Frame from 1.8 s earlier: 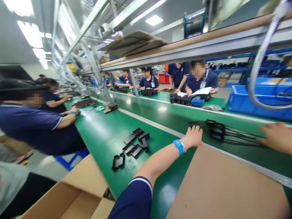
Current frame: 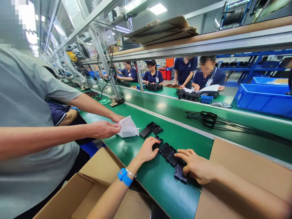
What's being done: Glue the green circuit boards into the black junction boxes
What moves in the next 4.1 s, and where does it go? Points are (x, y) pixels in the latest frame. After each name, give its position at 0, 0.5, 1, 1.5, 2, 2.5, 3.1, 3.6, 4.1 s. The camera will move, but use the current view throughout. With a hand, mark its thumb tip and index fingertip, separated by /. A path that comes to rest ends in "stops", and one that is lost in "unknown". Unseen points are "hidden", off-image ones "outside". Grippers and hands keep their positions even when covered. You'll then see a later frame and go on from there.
black junction box: (156, 144) (166, 138) (231, 159) (249, 173) (243, 165) (248, 163) stops
black junction box: hidden hidden (243, 189) (242, 191) (247, 178) stops
black junction box: hidden hidden (247, 206) (249, 214) (251, 194) stops
black junction box: hidden hidden hidden outside (255, 215) stops
left hand: (156, 149)/(159, 145) (169, 140)/(166, 136) (226, 155)/(221, 151) (245, 170)/(245, 170) (245, 169)/(240, 166) outside outside outside unknown
right hand: (194, 178)/(189, 180) (194, 182)/(189, 180) outside outside outside unknown

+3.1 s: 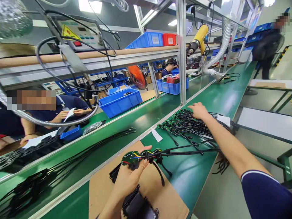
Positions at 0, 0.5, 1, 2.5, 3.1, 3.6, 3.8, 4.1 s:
green circuit board with cables: (157, 155) (150, 162) (133, 168) (132, 192) (116, 169) stops
green circuit board with cables: (146, 156) (138, 161) (119, 177) (144, 215) (144, 215) outside outside (139, 212)
green circuit board with cables: (131, 159) (120, 164) (85, 204) outside stops
left hand: (150, 156)/(149, 148) (138, 163)/(143, 150) outside/(143, 170) (111, 218)/outside (104, 200)/(106, 194) outside outside outside
right hand: (188, 114)/(185, 113) (177, 114)/(171, 113) (158, 169)/(158, 172) (142, 195)/(134, 182) (132, 170)/(133, 170) outside outside outside

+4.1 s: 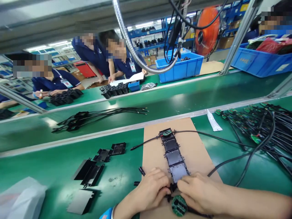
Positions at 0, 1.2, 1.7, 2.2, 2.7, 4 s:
green circuit board with cables: (183, 182) (171, 143) stops
green circuit board with cables: (179, 206) (174, 160) (177, 158) stops
left hand: (169, 189)/(168, 193) (155, 164)/(157, 166) (162, 166)/(161, 168) (183, 168)/(185, 159) (236, 171)/(222, 144) (249, 165)/(245, 163)
right hand: (186, 196)/(184, 193) (201, 155)/(200, 157) (195, 151)/(196, 153) (269, 140)/(263, 143) (279, 126)/(282, 121) (286, 104)/(290, 103)

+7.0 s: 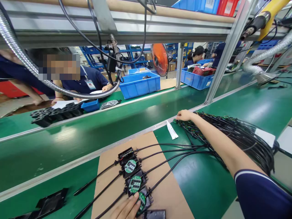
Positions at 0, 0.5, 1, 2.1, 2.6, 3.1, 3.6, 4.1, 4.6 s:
black junction box: (156, 215) (156, 215) (156, 215) outside outside stops
green circuit board with cables: hidden (195, 112) (206, 82) outside outside outside stops
white glue tube: (172, 130) (172, 130) (172, 130) (172, 130) (172, 130) (172, 130) (172, 130) (171, 130) (137, 155)
right hand: (177, 118)/(177, 116) (191, 114)/(191, 111) (199, 84)/(192, 81) outside/(156, 210) unknown

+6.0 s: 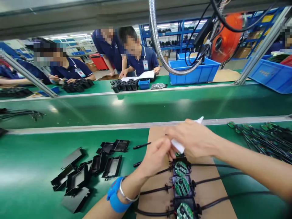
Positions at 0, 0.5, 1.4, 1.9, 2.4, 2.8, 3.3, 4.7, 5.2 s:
white glue tube: (185, 137) (171, 119) (168, 122) (172, 122) (173, 120) (171, 129) (172, 133) (175, 149) (181, 152)
left hand: (173, 139)/(179, 148) (173, 156)/(177, 146) (173, 155)/(177, 145) (171, 155)/(176, 145) (171, 155)/(176, 145) (178, 177)/(180, 161) (177, 176)/(179, 160) (177, 202)/(184, 183) (177, 202)/(184, 183)
right hand: (176, 143)/(166, 134) (169, 107)/(171, 115) (165, 112)/(172, 122) (169, 111)/(175, 120) (171, 110)/(177, 118) (171, 120)/(177, 131) (172, 127)/(178, 137) (175, 140)/(181, 151) (182, 143)/(190, 155)

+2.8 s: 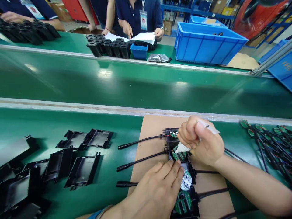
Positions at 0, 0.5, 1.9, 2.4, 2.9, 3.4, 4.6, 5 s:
green circuit board with cables: (185, 179) (185, 179) (184, 180) (185, 183) (185, 182) (186, 193) stops
green circuit board with cables: (183, 202) (183, 202) (183, 202) (183, 202) (183, 202) (183, 201) outside outside
white glue tube: (194, 139) (195, 148) (202, 180) (214, 190) (211, 176) outside outside outside
left hand: (181, 195)/(184, 170) (181, 195)/(184, 169) outside/(187, 202) outside/(188, 203) outside/(187, 201) outside outside outside
right hand: (196, 122)/(199, 139) (195, 134)/(199, 151) (201, 164)/(204, 179) (216, 174)/(223, 192) (206, 162)/(212, 179) outside outside outside

